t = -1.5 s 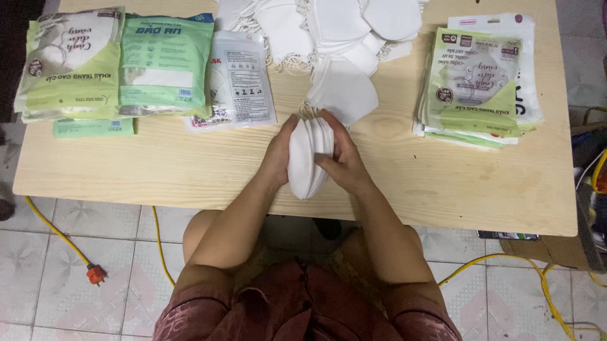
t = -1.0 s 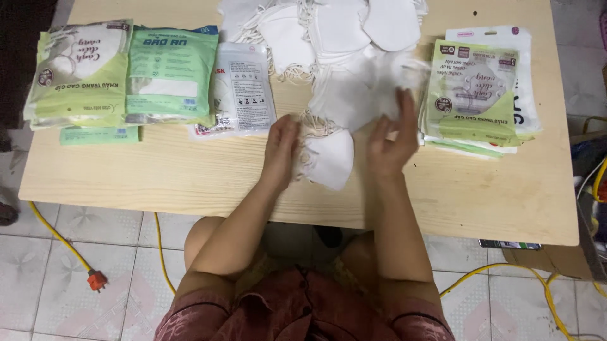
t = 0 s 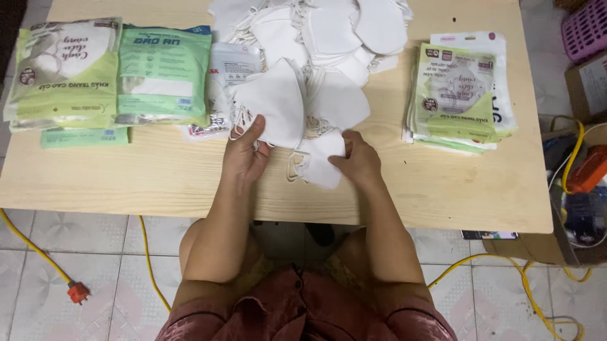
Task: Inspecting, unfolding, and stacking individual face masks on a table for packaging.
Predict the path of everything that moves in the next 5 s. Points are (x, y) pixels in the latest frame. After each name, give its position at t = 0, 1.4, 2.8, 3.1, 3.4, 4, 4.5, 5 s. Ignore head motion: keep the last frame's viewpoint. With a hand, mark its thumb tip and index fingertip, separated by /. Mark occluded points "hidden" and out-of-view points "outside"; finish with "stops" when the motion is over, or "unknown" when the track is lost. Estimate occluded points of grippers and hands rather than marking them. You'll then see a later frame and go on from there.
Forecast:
stack of white face masks: (270, 106) (254, 102) (316, 167) (315, 186) (330, 170) (363, 140) (367, 140) (366, 145)
light green mask pouch: (456, 93) (454, 96) (310, 186) (325, 172) (339, 182) (317, 177) (266, 171) (267, 172)
small bunch of white face masks: (319, 158) (336, 106) stops
left hand: (263, 116)/(256, 105) (239, 113)/(236, 101) (308, 174)/(307, 144) (311, 183)/(314, 170) (316, 187)/(310, 139) (284, 228)/(293, 205) (299, 180)/(290, 181) (292, 175)/(285, 169)
right hand: (330, 158)/(345, 136) (418, 113)/(428, 104) (356, 159)/(338, 146) (333, 194)/(322, 173) (341, 183)/(339, 168) (366, 151)/(373, 136) (371, 150)/(377, 136) (371, 154)/(376, 138)

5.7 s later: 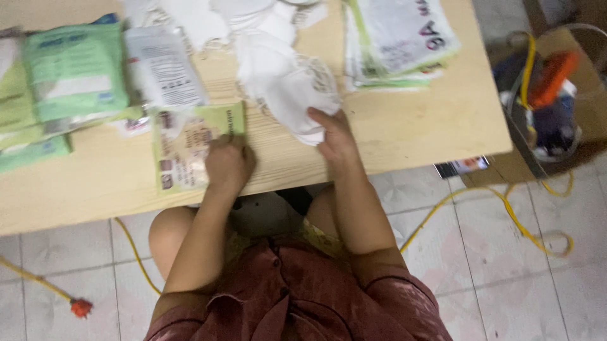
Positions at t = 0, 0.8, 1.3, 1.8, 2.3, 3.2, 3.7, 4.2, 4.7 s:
stack of white face masks: (302, 101) (254, 135) (257, 144) (255, 161) (215, 170) hidden hidden hidden hidden
light green mask pouch: (197, 148) (202, 141) (197, 146) (200, 161) (208, 163) (237, 184) (180, 187) outside outside
small bunch of white face masks: (263, 59) (263, 59) (263, 59) (263, 59) (263, 59) (263, 59) (263, 59) (263, 59) (269, 75)
left hand: (245, 148)/(240, 144) (245, 152)/(241, 146) (232, 152)/(231, 148) (247, 168)/(244, 160) (244, 173)/(243, 174) (203, 199)/(179, 180) (133, 224)/(134, 215) outside (167, 132)/(139, 86)
right hand: (303, 108)/(309, 91) (253, 143)/(255, 124) (272, 151)/(268, 136) (254, 164)/(246, 153) (257, 169)/(243, 155) (252, 163)/(245, 152) (236, 153)/(228, 144) (248, 151)/(245, 143) (282, 86)/(292, 65)

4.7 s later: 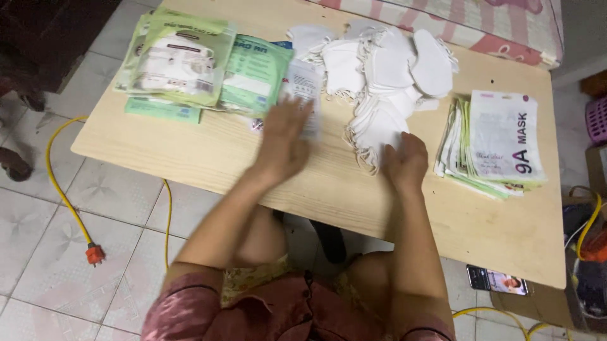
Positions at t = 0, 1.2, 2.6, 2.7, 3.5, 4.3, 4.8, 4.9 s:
white face mask: hidden (383, 124) (362, 161) (355, 162) hidden hidden hidden hidden
white face mask: hidden hidden (384, 121) (384, 121) (380, 125) (400, 129) (353, 162) (353, 162)
left hand: (303, 143)/(312, 104) (343, 143)/(349, 146) (333, 137)/(343, 139) (335, 138)/(345, 143) (335, 139)/(343, 143) (330, 133)/(338, 135) (338, 137)/(345, 139) (339, 137)/(346, 139)
right hand: (389, 145)/(404, 134) (361, 157)/(368, 150) (375, 148)/(381, 143) (370, 149)/(375, 146) (382, 140)/(399, 125) (403, 134)/(413, 129) (359, 153)/(361, 153) (356, 153)/(359, 154)

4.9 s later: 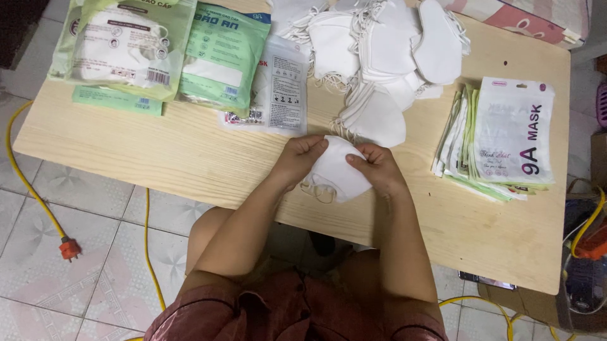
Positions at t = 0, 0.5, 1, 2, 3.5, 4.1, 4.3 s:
stack of white folded masks: (338, 169) (338, 166) (336, 162) (337, 162) (337, 159) stops
white face mask: hidden hidden hidden (375, 118) (343, 158) hidden hidden
white face mask: hidden hidden hidden hidden (376, 116) (374, 117) (400, 118)
right hand: (345, 157)/(349, 158) (385, 134)/(415, 117) (419, 129)/(423, 129) (386, 134)/(396, 128) (361, 148)/(363, 151) (385, 136)/(395, 131) (411, 131)/(423, 130)

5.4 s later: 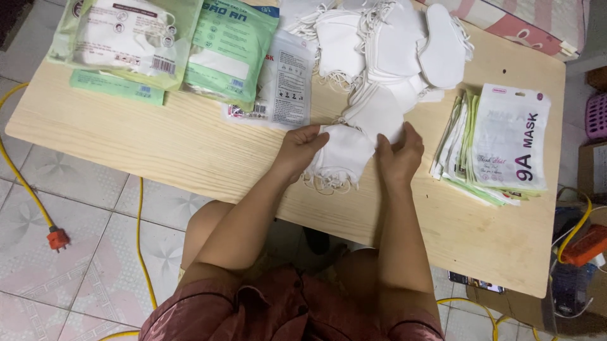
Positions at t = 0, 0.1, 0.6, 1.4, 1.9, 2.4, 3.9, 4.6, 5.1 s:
white face mask: (378, 116) (379, 116) (407, 127) hidden hidden hidden hidden hidden hidden
white face mask: hidden hidden hidden (375, 111) (372, 116) (370, 116) (373, 143) hidden hidden
white face mask: hidden hidden hidden hidden hidden hidden hidden (370, 113) (396, 122)
left hand: (330, 133)/(332, 129) (330, 133)/(333, 130) (327, 135)/(331, 130) (333, 135)/(335, 130) (332, 136)/(335, 128) (332, 134)/(335, 129) (330, 133)/(332, 129) (327, 143)/(334, 114) (329, 140)/(335, 134)
right hand: (382, 137)/(406, 126) (381, 138)/(404, 127) (429, 135)/(436, 138) (388, 136)/(405, 130) (395, 135)/(399, 131) (390, 134)/(393, 135) (405, 141)/(409, 140) (373, 133)/(401, 122) (425, 130)/(435, 128)

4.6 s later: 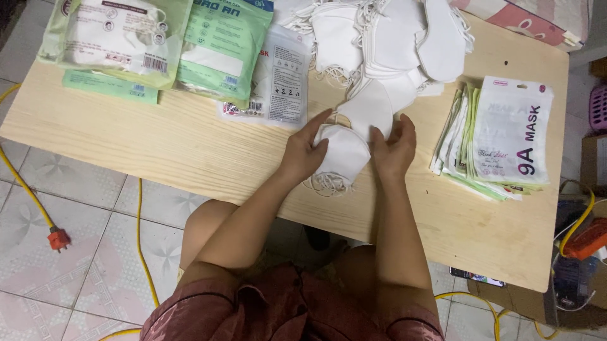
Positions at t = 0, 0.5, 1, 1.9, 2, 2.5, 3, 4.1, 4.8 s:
white face mask: (369, 109) (395, 118) (348, 155) hidden hidden hidden hidden hidden hidden
fanned bunch of white face masks: hidden hidden (386, 93) (386, 93) (389, 91) (385, 110) (403, 130) (411, 120) (411, 120)
white face mask: hidden hidden hidden hidden hidden hidden (401, 143) (358, 152) (354, 156)
left hand: (325, 141)/(331, 111) (327, 137)/(333, 131) (333, 131)/(337, 137) (333, 132)/(332, 140) (334, 134)/(333, 142) (334, 136)/(335, 141) (330, 135)/(328, 139) (331, 128)/(341, 132) (335, 130)/(343, 130)
right hand: (372, 130)/(401, 118) (425, 126)/(435, 124) (369, 146)/(375, 141) (392, 105)/(430, 97) (396, 90)/(433, 91) (397, 102)/(412, 97) (407, 138)/(432, 126) (381, 139)/(387, 137) (398, 131)/(412, 123)

